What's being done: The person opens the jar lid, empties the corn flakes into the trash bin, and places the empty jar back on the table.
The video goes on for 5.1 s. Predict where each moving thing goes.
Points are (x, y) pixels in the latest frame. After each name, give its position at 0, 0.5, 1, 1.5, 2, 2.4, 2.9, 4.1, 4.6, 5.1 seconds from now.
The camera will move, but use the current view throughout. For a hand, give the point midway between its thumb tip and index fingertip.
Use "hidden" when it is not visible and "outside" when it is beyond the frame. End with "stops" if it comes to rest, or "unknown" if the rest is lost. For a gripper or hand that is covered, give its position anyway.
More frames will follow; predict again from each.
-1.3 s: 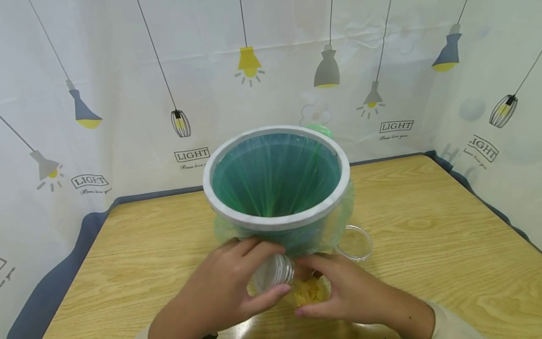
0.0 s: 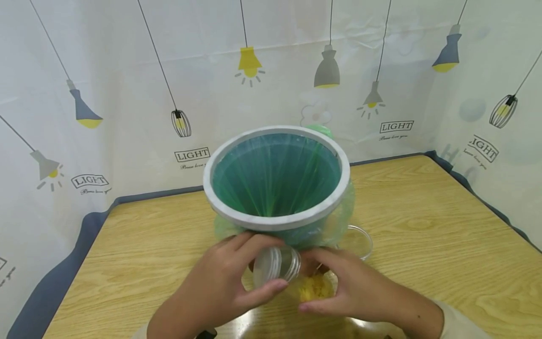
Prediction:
clear plastic jar: (302, 277) (307, 271) (308, 270) (310, 270) (312, 269) (315, 268) stops
round translucent jar lid: (266, 267) (265, 261) (265, 261) (265, 261) (268, 265) (273, 273) (280, 285) (284, 303) (283, 311) (286, 312)
yellow corn flakes: (315, 288) (319, 283) (322, 284) (323, 284) (322, 284) (323, 284) (325, 283) stops
left hand: (284, 260) (281, 254) (280, 254) (280, 253) (284, 257) (289, 267) (295, 277) (296, 302) (292, 311) (298, 311)
right hand: (296, 276) (302, 270) (304, 271) (306, 269) (308, 270) stops

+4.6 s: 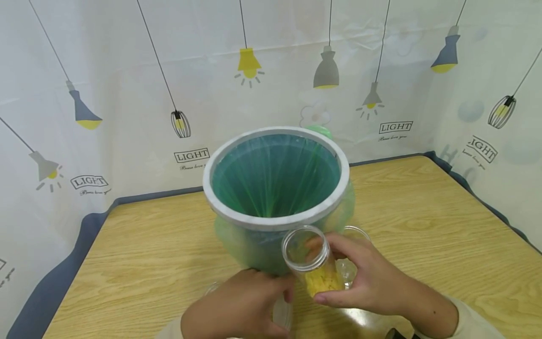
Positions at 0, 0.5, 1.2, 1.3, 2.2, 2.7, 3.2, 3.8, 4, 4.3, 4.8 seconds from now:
left hand: (291, 311) (297, 311) (305, 312) (303, 312) (299, 313) (300, 312) (310, 319) (305, 311) (300, 305) (285, 282) (231, 200)

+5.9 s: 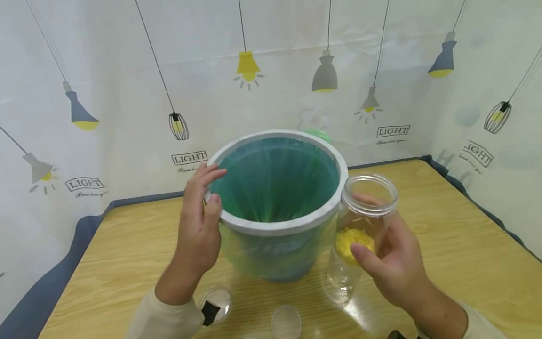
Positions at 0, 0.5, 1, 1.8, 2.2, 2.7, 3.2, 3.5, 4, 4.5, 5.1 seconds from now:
clear plastic jar: (362, 222) (374, 169) (348, 132) (317, 137) (306, 142) (304, 147) (303, 148) stops
yellow corn flakes: (354, 245) (379, 197) (366, 153) (344, 147) (327, 147) (324, 148) (322, 151) (322, 152) (319, 153) (316, 155) (304, 159)
right hand: (350, 217) (359, 170) (339, 137) (313, 141) (304, 143) (301, 146) (300, 149) stops

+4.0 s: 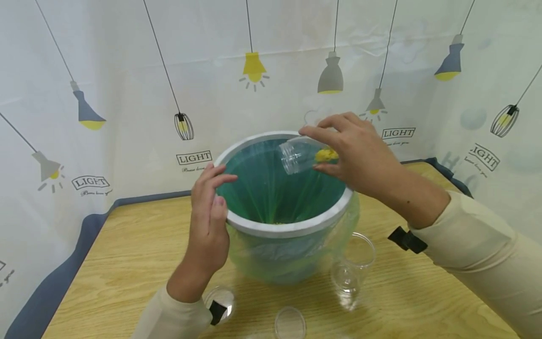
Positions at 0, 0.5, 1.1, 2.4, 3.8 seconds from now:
yellow corn flakes: (326, 155) (323, 157) (311, 161) hidden (310, 163)

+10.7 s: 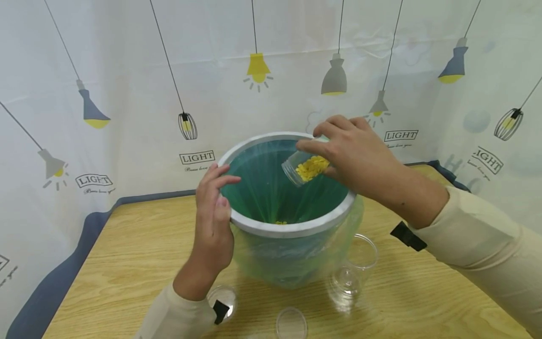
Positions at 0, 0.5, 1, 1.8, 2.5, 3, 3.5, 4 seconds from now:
clear plastic jar: (310, 160) (310, 160) (310, 161) (311, 160) (318, 157) (324, 153) stops
yellow corn flakes: (312, 169) (309, 171) (304, 177) (281, 222) stops
right hand: (309, 163) (310, 163) (310, 165) (309, 165) (318, 157) (326, 155) stops

